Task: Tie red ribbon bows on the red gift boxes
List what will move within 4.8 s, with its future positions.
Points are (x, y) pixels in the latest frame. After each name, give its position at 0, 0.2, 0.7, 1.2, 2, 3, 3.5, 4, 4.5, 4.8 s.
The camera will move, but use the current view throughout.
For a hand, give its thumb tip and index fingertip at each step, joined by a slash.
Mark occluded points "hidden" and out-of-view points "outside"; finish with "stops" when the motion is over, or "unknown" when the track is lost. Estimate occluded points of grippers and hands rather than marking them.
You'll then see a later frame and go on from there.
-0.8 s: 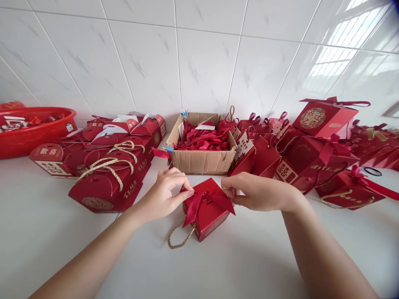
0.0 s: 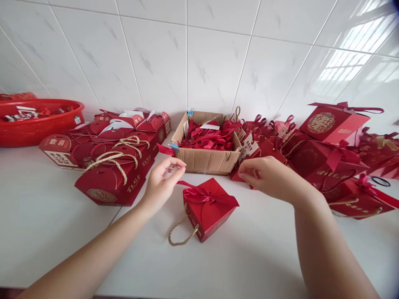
red gift box with ribbon bow: (209, 210) (209, 210) (209, 209) (217, 214) outside stops
left hand: (185, 169)/(185, 168) (184, 169)/(184, 169) (195, 192)/(198, 192) (192, 191)/(195, 193) (196, 188)/(198, 185) (195, 187)/(197, 183) (197, 188)/(195, 176) (199, 200)/(194, 180) (199, 225)/(184, 186) (198, 234)/(181, 191)
right hand: (246, 176)/(244, 182) (248, 182)/(242, 184) (231, 239)/(212, 189) (240, 236)/(249, 230) outside (309, 206)/(318, 200) (306, 202)/(316, 198) (307, 213)/(316, 205) (311, 229)/(320, 218) (312, 233)/(321, 220)

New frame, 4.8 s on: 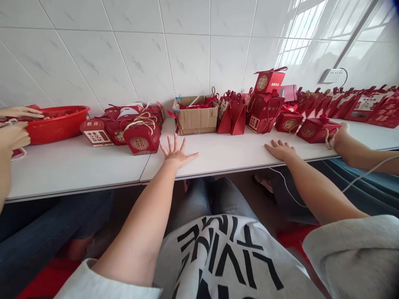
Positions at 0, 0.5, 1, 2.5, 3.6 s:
left hand: (199, 153)/(183, 138) (200, 154)/(184, 136) (201, 150)/(187, 134) (198, 144)/(197, 131) (195, 146)/(193, 138)
right hand: (264, 144)/(271, 140) (262, 143)/(271, 141) (272, 137)/(284, 133) (266, 141)/(274, 142) (263, 132)/(265, 142)

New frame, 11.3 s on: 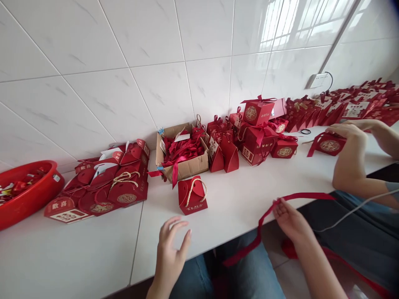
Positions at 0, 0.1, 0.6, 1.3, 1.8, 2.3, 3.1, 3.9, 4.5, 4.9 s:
long red satin ribbon: (269, 210) (271, 210) (266, 210) (257, 206) (229, 189) (220, 185) (211, 171) (211, 163) (202, 158) (177, 159)
left hand: (188, 231)/(188, 227) (190, 216)/(189, 211) (196, 198)/(192, 191) (188, 231)/(188, 222) (190, 233)/(192, 228) (181, 185)/(183, 182) (190, 169)/(188, 163) (187, 162)/(191, 167) (166, 155)/(171, 162) (129, 158)/(132, 157)
right hand: (287, 197)/(288, 199) (277, 200)/(279, 200) (269, 202)/(272, 203) (256, 199)/(256, 199) (211, 178)/(212, 181) (209, 179)/(212, 181) (204, 167)/(208, 169) (202, 158)/(210, 164) (206, 156)/(213, 160) (211, 159)/(216, 161)

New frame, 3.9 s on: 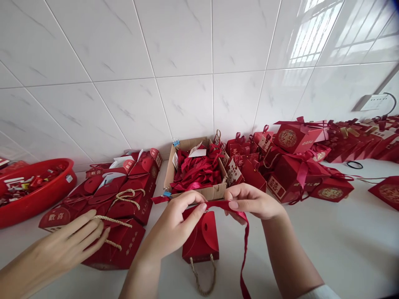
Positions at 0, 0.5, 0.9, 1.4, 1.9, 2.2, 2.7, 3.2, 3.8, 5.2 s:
red gift box with rope handles: (201, 237) (201, 237) (201, 237) (201, 237) (201, 237) (201, 237) (203, 236) (202, 224) (202, 224) (198, 226)
long red satin ribbon: (240, 213) (227, 203) (193, 198) (196, 200) (232, 242) (236, 241) (228, 236) (227, 236) (225, 232) (218, 233)
left hand: (205, 203)/(210, 211) (179, 191)/(184, 199) (132, 187)/(134, 189) (117, 192)/(120, 192) (212, 224)/(211, 232) (210, 224)/(208, 233) (195, 250)/(191, 240) (194, 230)/(191, 222) (200, 222)/(195, 218) (198, 205)/(196, 212)
right hand: (229, 206)/(238, 214) (234, 201)/(242, 207) (239, 205)/(244, 206) (258, 202)/(264, 202) (212, 236)/(201, 215) (208, 235)/(208, 228) (231, 220)/(238, 228) (230, 219)/(241, 225) (219, 211)/(230, 218) (216, 205)/(216, 210)

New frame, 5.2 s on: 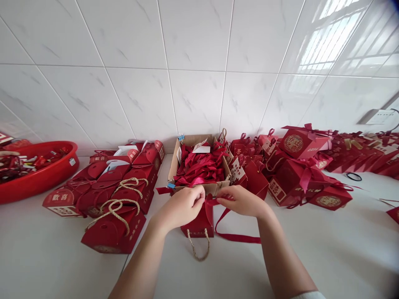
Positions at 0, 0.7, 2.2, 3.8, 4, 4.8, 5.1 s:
red gift box with rope handles: (199, 218) (202, 218) (209, 223) (212, 219) (211, 219) (206, 224) (206, 224)
long red satin ribbon: (219, 226) (225, 229) (231, 228) (188, 196) (185, 195) (187, 204) (181, 210)
left hand: (202, 198)/(200, 204) (199, 194)/(196, 202) (196, 210)/(184, 229) (125, 171)/(125, 168) (136, 172)/(136, 171) (141, 176)/(145, 182) (141, 178)/(143, 187)
right hand: (219, 200)/(218, 205) (208, 193)/(210, 199) (210, 204)/(219, 209) (229, 229)/(237, 223) (230, 219)/(239, 219) (243, 189)/(233, 192) (237, 196)/(228, 193)

